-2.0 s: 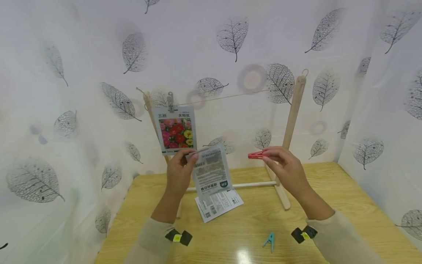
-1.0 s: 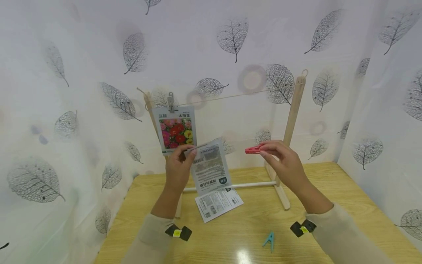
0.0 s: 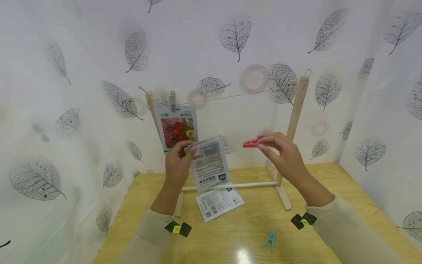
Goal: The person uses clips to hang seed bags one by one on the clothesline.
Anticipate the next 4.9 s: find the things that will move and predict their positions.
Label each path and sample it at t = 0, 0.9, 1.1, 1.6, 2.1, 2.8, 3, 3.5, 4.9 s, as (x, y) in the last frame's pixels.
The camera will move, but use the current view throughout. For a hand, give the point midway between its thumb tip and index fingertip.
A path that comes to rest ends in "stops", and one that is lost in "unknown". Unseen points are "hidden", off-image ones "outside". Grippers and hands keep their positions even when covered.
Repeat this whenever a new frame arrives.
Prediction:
red clothespin: (251, 143) (245, 136) (242, 135) (238, 129) (233, 124) (229, 113) (228, 111) (225, 107) (215, 93)
seed packet with gray text panel: (210, 163) (210, 161) (210, 161) (210, 158) (208, 153) (207, 152) (207, 151) (209, 146) (208, 141)
left hand: (195, 145) (196, 143) (196, 143) (196, 140) (193, 135) (193, 133) (194, 132) (194, 129) (193, 122)
right hand: (259, 146) (251, 136) (249, 133) (244, 128) (239, 123) (235, 110) (234, 107) (228, 102) (220, 88)

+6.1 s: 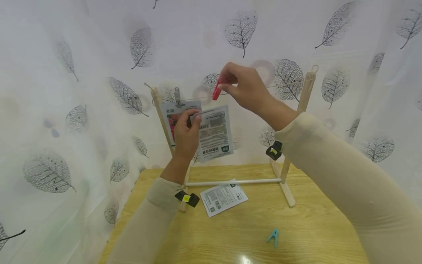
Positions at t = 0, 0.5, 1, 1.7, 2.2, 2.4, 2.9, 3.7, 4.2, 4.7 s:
red clothespin: (217, 91) (215, 94) (216, 97) stops
left hand: (200, 113) (202, 112) (204, 110) (203, 108) (202, 108) (201, 108) (196, 112) (194, 117) (197, 123) (199, 129)
right hand: (220, 84) (217, 87) (217, 90) (214, 94) (213, 94) (213, 94) (221, 93) (227, 105) (231, 116) (236, 123)

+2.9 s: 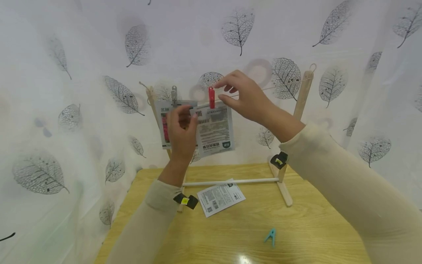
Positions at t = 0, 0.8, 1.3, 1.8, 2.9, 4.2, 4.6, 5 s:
left hand: (192, 111) (191, 117) (193, 123) (195, 128) (195, 134) (200, 146) (200, 150) (201, 152)
right hand: (217, 91) (223, 104) (227, 115) (233, 123) (243, 133) (249, 149) (249, 155) (252, 158)

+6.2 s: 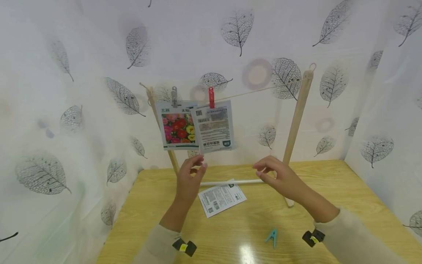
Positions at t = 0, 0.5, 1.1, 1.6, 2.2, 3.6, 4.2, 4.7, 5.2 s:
left hand: (205, 161) (208, 167) (210, 174) (211, 178) (212, 183) (212, 191) (211, 192) (212, 198) (213, 200)
right hand: (255, 172) (256, 178) (259, 186) (259, 194) (259, 205) (269, 231) (270, 234) (268, 239) (267, 240)

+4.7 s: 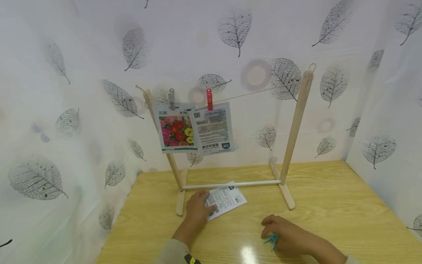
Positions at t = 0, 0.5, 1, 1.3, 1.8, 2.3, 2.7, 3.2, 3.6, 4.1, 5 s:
white seed packet: (222, 200) (223, 203) (222, 204) (221, 203) (219, 205) (219, 206) (219, 209) (219, 212) stops
teal clothespin: (272, 241) (272, 239) (271, 237) (270, 235) (269, 233) (266, 231) (266, 229) (265, 227) (265, 224) (265, 221) (263, 217)
left hand: (212, 200) (213, 203) (212, 202) (211, 203) (211, 204) (209, 203) (207, 204) (207, 207) (207, 208) (208, 206) (211, 203)
right hand: (268, 242) (268, 244) (265, 243) (265, 240) (262, 236) (262, 233) (262, 229) (262, 227) (263, 222) (264, 218) (264, 215)

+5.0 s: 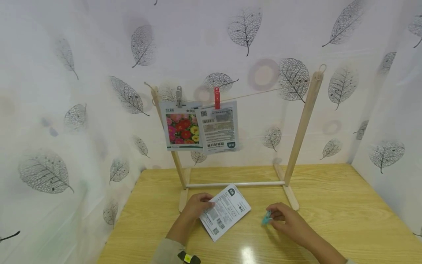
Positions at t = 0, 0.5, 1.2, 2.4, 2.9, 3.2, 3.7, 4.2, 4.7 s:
white seed packet: (224, 212) (225, 208) (228, 204) (230, 201) (231, 199) (231, 199) (231, 197) (232, 195) (234, 193)
teal clothespin: (267, 218) (266, 215) (267, 212) (270, 207) (271, 205) (272, 205) (272, 202) (272, 200) (274, 197)
left hand: (214, 202) (215, 201) (215, 199) (218, 196) (218, 195) (218, 194) (218, 193) (219, 191) (220, 188)
right hand: (268, 216) (268, 214) (268, 212) (271, 206) (271, 204) (272, 203) (272, 201) (272, 198) (274, 194)

